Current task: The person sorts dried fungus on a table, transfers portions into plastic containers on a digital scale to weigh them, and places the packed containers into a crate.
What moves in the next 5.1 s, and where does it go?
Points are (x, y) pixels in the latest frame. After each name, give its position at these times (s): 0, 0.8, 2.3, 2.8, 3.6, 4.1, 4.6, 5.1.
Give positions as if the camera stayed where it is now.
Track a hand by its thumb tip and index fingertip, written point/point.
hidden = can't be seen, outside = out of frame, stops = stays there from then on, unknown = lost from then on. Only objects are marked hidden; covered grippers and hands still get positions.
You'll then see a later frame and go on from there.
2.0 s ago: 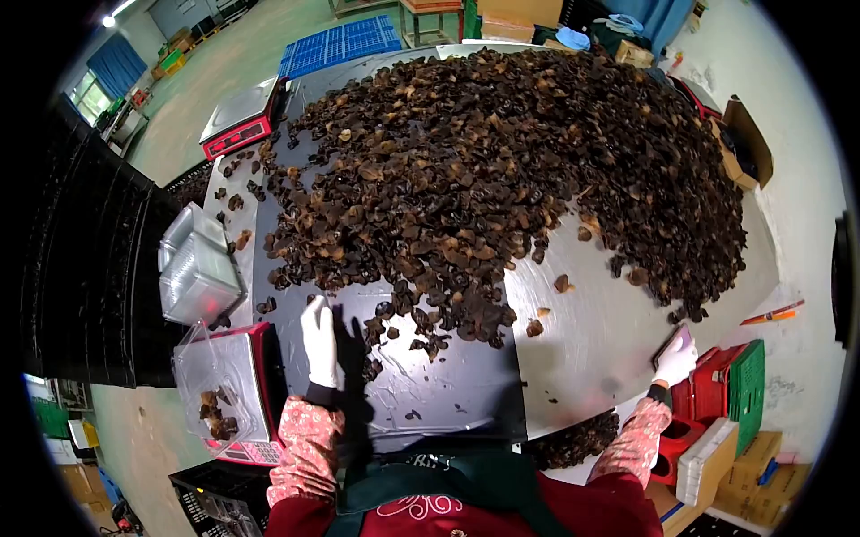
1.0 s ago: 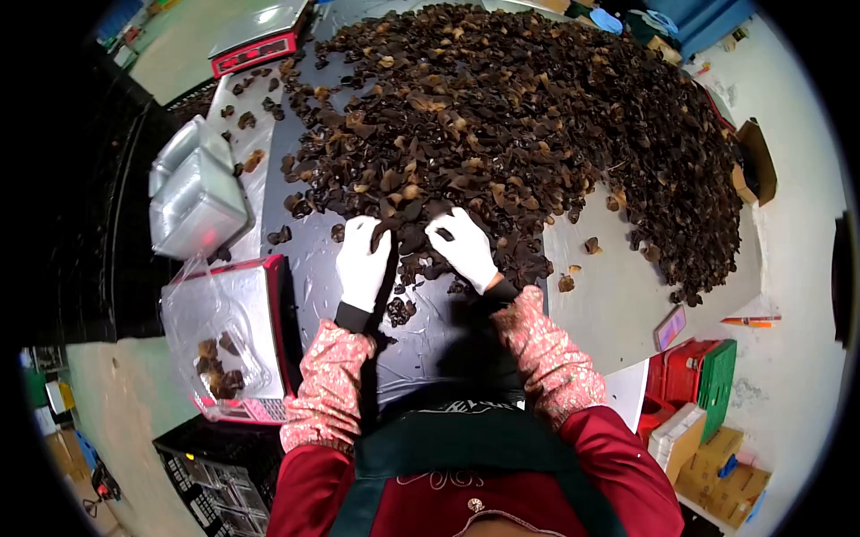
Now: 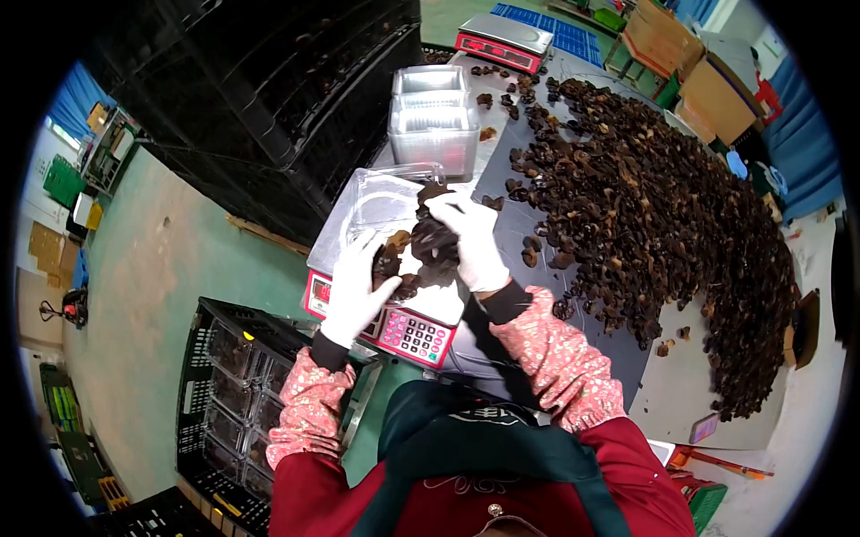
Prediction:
handful of dried black fungus: (434, 242) (400, 262) hidden hidden hidden hidden hidden hidden
clump of dried black fungus: hidden hidden hidden (397, 273) (409, 307) (504, 356) (544, 355) hidden
left hand: (393, 279)/(378, 237) (404, 285)/(373, 233) (422, 280)/(404, 262) (406, 278)/(397, 277) (438, 321)/(432, 296) (514, 364)/(513, 340) (464, 359)/(481, 365) (343, 288)/(339, 264)
right hand: (438, 206)/(429, 206) (413, 247)/(397, 224) (445, 270)/(448, 251) (453, 251)/(457, 253) (419, 336)/(412, 258) (507, 339)/(501, 327) (554, 344)/(552, 338) (471, 203)/(475, 189)

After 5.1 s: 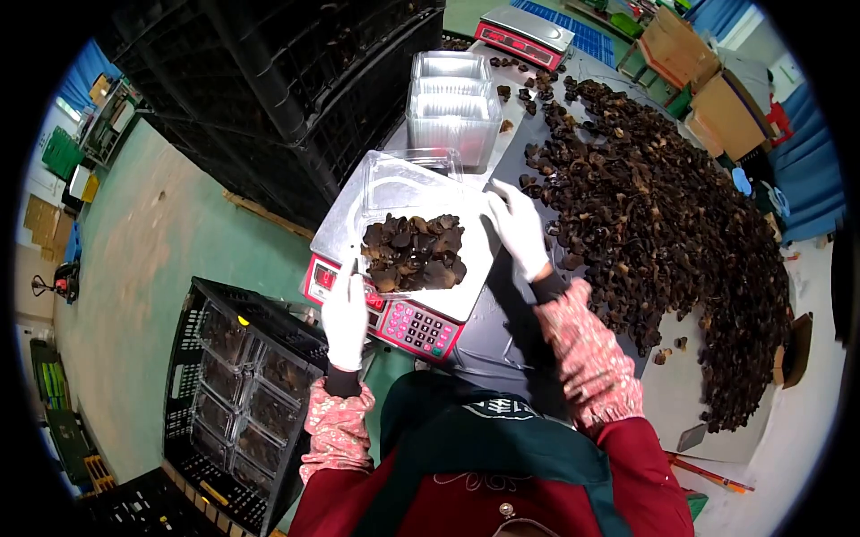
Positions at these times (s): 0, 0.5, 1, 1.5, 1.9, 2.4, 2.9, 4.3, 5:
clear plastic clamshell container: (413, 246) (413, 255) (422, 252) (392, 275) (206, 469) hidden hidden hidden hidden
clear plastic clamshell container: hidden hidden hidden hidden hidden hidden (457, 134) (408, 238) (408, 238)
clump of dried black fungus: hidden hidden hidden hidden hidden (560, 353) (560, 353) (560, 353) (443, 261)
handful of dried black fungus: hidden hidden hidden hidden hidden hidden hidden (602, 324) (570, 290)
left hand: (354, 277)/(351, 252) (366, 276)/(368, 241) (366, 283)/(366, 261) (318, 338)/(316, 303) (204, 464)/(200, 451) (157, 331)/(156, 317) (455, 121)/(455, 119) (551, 358)/(565, 334) (430, 273)/(435, 264)
right hand: (491, 197)/(496, 183) (488, 197)/(469, 200) (478, 284)/(474, 294) (469, 344)/(465, 349) (366, 470)/(345, 447) (427, 384)/(424, 375) (579, 379)/(574, 375) (623, 328)/(613, 311) (593, 295)/(578, 276)

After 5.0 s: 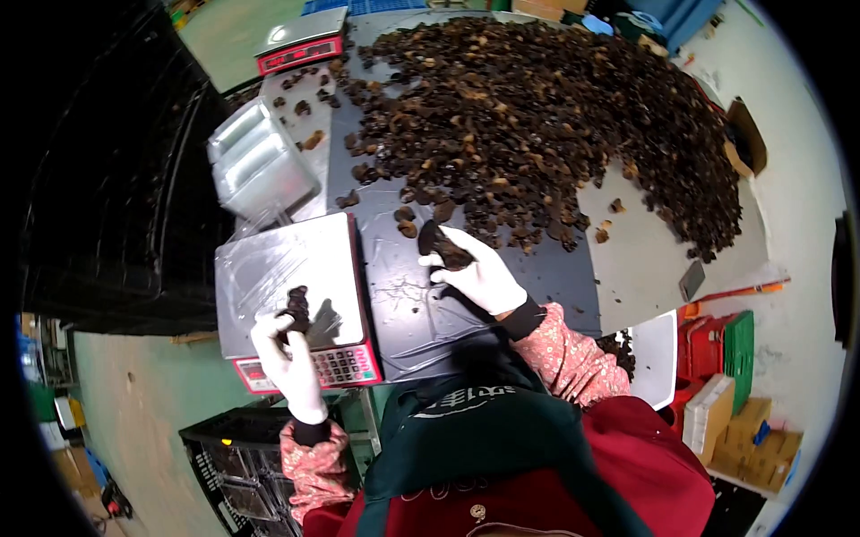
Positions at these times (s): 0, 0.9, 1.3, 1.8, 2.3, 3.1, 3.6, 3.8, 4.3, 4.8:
handful of dried black fungus: (441, 247) (302, 288) (302, 288) hidden hidden hidden hidden hidden hidden hidden
handful of dried black fungus: hidden hidden (493, 190) (519, 178) (276, 280) (294, 289) hidden hidden hidden hidden
handful of dried black fungus: hidden hidden (466, 174) (318, 256) (265, 330) hidden hidden hidden hidden hidden
small handful of dried black fungus: hidden hidden hidden hidden hidden hidden (452, 207) (486, 188) (254, 290) hidden
left hand: (292, 329)/(287, 320) (444, 192)/(437, 160) (460, 183)/(467, 177) (325, 259)/(319, 240) (266, 341)/(232, 304) (280, 326)/(244, 294) (213, 339)/(202, 321) (239, 344)/(208, 323) (291, 336)/(219, 308) (277, 324)/(226, 297)
right hand: (453, 241)/(429, 233) (528, 205)/(550, 153) (511, 193)/(501, 179) (525, 157)/(522, 152) (265, 292)/(262, 287) (373, 250)/(373, 207) (471, 216)/(466, 207) (479, 182)/(478, 176) (254, 316)/(241, 300) (297, 231)/(285, 226)

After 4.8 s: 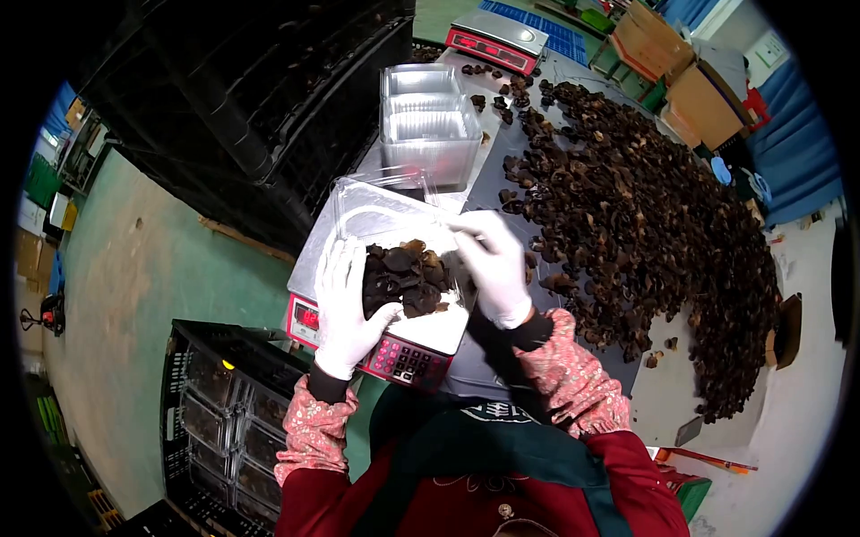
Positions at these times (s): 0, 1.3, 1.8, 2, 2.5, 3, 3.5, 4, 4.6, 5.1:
light brown fungus piece: (414, 250) (414, 250) (365, 259) (467, 325) hidden hidden hidden hidden hidden hidden
left hand: (398, 302)/(363, 245) (381, 268)/(378, 243) (353, 253)/(352, 223) (447, 318)/(448, 285) (437, 268)/(437, 256) (411, 252)/(402, 249) (413, 245)/(411, 245) (611, 420)/(615, 415) (583, 365)/(581, 349) (521, 351)/(530, 345)
right hand: (476, 233)/(468, 220) (438, 244)/(435, 237) (442, 258)/(443, 245) (483, 327)/(475, 287) (610, 471)/(614, 468) (618, 412)/(616, 404) (616, 403)/(608, 397) (691, 443)/(681, 433) (597, 355)/(587, 340) (526, 344)/(521, 337)

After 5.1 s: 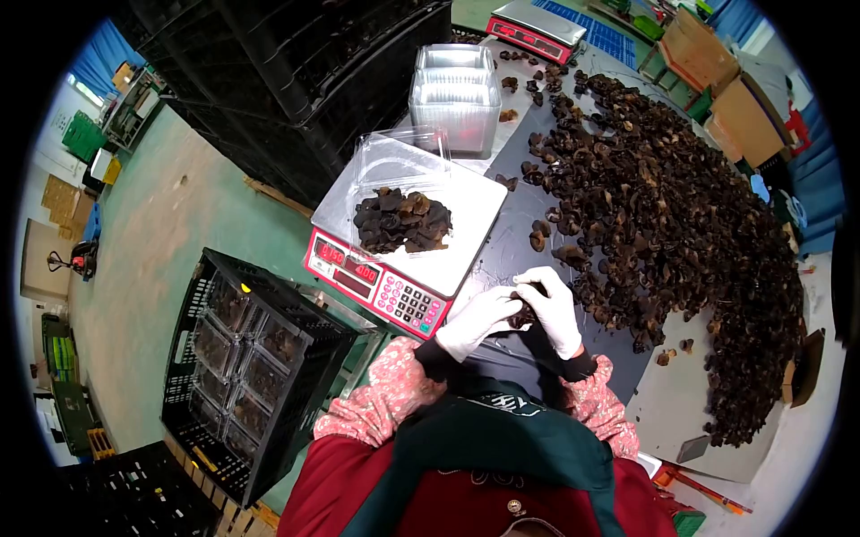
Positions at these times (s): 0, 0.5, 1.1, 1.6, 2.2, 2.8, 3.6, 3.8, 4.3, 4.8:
left hand: (516, 299)/(527, 297) (411, 213)/(409, 180) (475, 294)/(497, 274) (408, 312)/(417, 303) (355, 245)/(359, 227) (330, 243)/(348, 236) (381, 201)/(363, 205) (377, 202)/(367, 204) (331, 209)/(333, 209) (354, 230)/(351, 217)
right hand: (522, 293)/(518, 285) (429, 176)/(421, 172) (495, 294)/(478, 285) (533, 301)/(539, 291) (445, 124)/(448, 132) (463, 234)/(464, 239) (463, 194)/(460, 192) (465, 198)/(460, 194) (451, 195)/(450, 187) (379, 219)/(380, 211)

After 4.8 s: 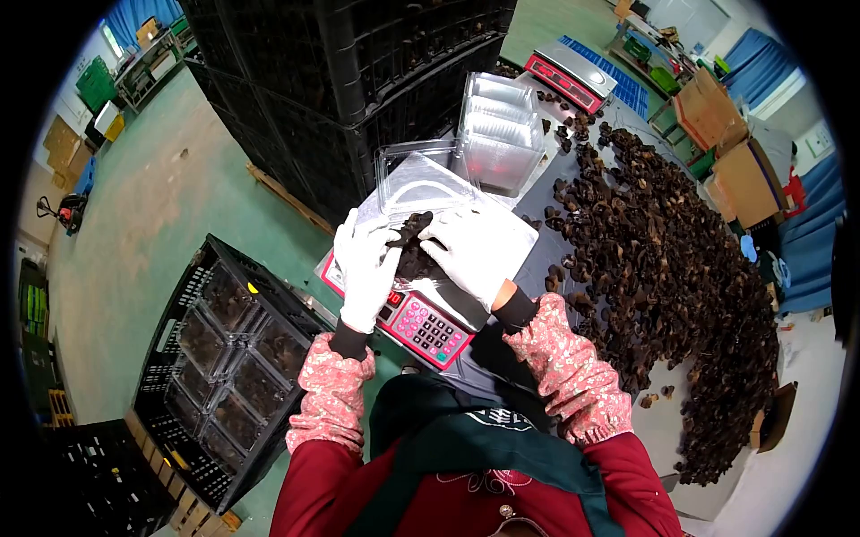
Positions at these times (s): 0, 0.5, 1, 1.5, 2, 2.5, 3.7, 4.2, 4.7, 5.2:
left hand: (394, 251)/(394, 238) (505, 320)/(513, 295) (553, 296)/(558, 291) (543, 328)/(545, 319) (451, 346)/(458, 340) (377, 288)/(414, 307) (361, 182)/(360, 192) (377, 183)/(372, 185) (385, 181)/(383, 171) (379, 160)/(393, 152)
right hand: (426, 246)/(428, 238) (515, 312)/(510, 299) (594, 486)/(600, 481) (579, 309)/(577, 295) (537, 251)/(536, 241) (446, 283)/(441, 254) (510, 223)/(508, 227) (573, 466)/(579, 461) (559, 325)/(560, 316) (538, 264)/(534, 257)

